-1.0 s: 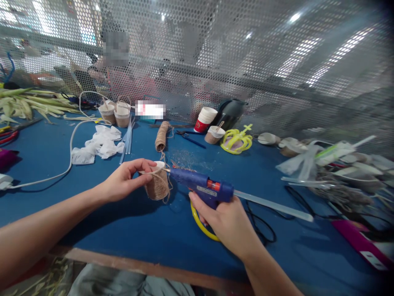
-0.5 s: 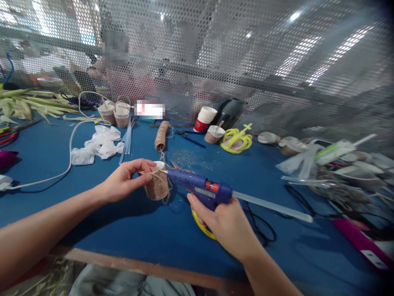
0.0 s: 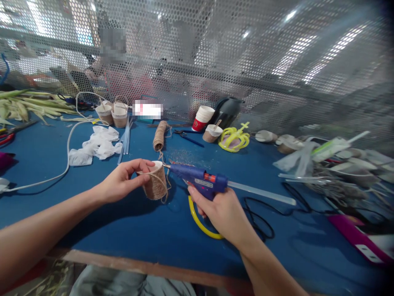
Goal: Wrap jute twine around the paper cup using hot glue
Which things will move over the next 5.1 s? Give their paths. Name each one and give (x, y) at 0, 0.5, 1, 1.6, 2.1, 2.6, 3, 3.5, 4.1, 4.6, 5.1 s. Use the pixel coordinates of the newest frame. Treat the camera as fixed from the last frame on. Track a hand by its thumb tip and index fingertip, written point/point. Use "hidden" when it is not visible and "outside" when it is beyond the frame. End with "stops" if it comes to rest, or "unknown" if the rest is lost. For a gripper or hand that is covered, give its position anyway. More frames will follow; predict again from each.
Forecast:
twine-wrapped paper cup: (155, 181) (156, 182) (155, 182) (156, 181) (156, 182) (155, 181) (155, 182) (152, 181) (149, 186) (149, 187) (152, 196)
blue hot glue gun: (201, 179) (201, 185) (197, 189) (203, 186) (197, 190) (203, 183) (201, 178) (214, 161) (204, 163) (206, 166) (206, 166)
left hand: (152, 175)/(146, 179) (151, 175)/(146, 179) (153, 175)/(147, 181) (152, 175)/(148, 180) (153, 175)/(147, 181) (152, 175)/(147, 180) (151, 175)/(146, 180) (149, 171)/(143, 175) (149, 176)/(143, 180) (149, 180)/(144, 184) (153, 185)/(145, 190)
right hand: (190, 187)/(202, 207) (188, 193)/(199, 210) (184, 195)/(186, 207) (190, 193)/(200, 211) (184, 197)/(186, 206) (190, 191)/(201, 208) (190, 186)/(201, 204) (203, 168)/(203, 178) (200, 163)/(204, 169) (173, 178)/(173, 185) (173, 181)/(174, 187)

